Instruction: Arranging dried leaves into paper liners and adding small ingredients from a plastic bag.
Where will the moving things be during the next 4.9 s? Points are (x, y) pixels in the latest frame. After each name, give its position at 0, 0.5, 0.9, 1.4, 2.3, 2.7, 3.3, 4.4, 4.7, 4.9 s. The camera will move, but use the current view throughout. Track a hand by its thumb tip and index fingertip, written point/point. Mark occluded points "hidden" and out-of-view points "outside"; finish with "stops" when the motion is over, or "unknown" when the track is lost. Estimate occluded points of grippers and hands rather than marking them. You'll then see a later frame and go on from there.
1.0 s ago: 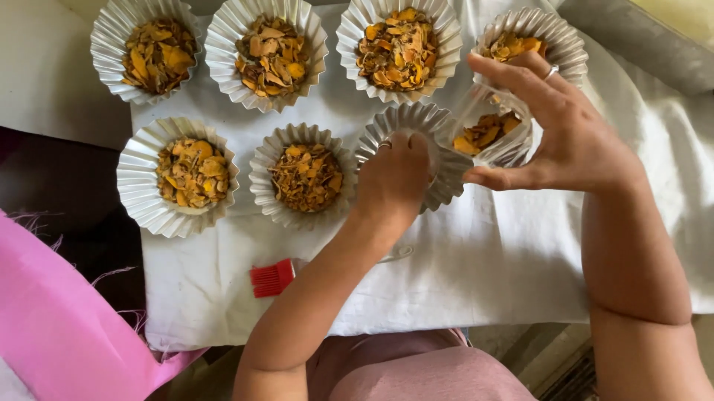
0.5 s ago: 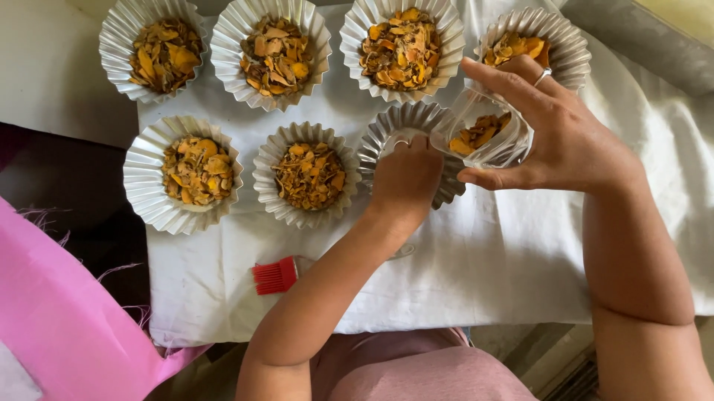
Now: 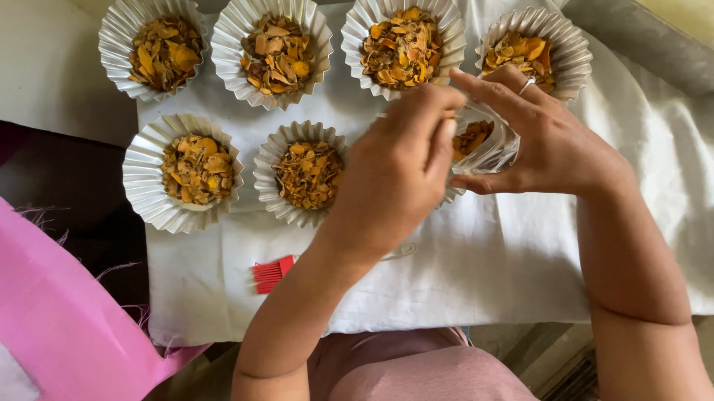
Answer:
clear plastic zip bag of dried pieces: (482, 139) (505, 115) (500, 121) (495, 123) (481, 130) (485, 132) (487, 135) (468, 157) (473, 166) (478, 153)
left hand: (445, 126)/(454, 110) (419, 123)/(423, 115) (405, 167)/(417, 153) (414, 149)/(418, 141) (427, 126)/(430, 120) (400, 164)/(409, 160) (397, 132)/(407, 123) (454, 187)/(456, 184) (468, 183)/(435, 171) (469, 151)/(449, 96)
right hand: (462, 188)/(456, 71) (480, 170)/(488, 45) (479, 176)/(484, 52) (475, 177)/(481, 53) (465, 182)/(465, 68) (470, 183)/(468, 68) (469, 187)/(468, 70) (471, 188)/(460, 86) (492, 127)/(481, 132) (509, 112)/(503, 115)

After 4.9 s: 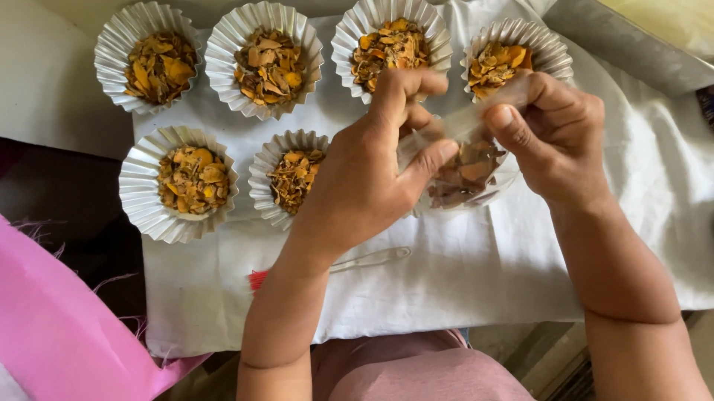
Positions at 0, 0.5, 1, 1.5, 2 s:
clear plastic zip bag of dried pieces: (464, 154) (464, 155) (473, 135) stops
left hand: (454, 151)/(432, 99) (459, 135)/(450, 131) (436, 132)/(433, 124) (454, 137)/(447, 101) (445, 137)/(451, 122)
right hand: (492, 114)/(487, 117) (469, 126)/(469, 119) (514, 99)/(505, 96) (531, 85)/(508, 108) (523, 111)/(507, 122)

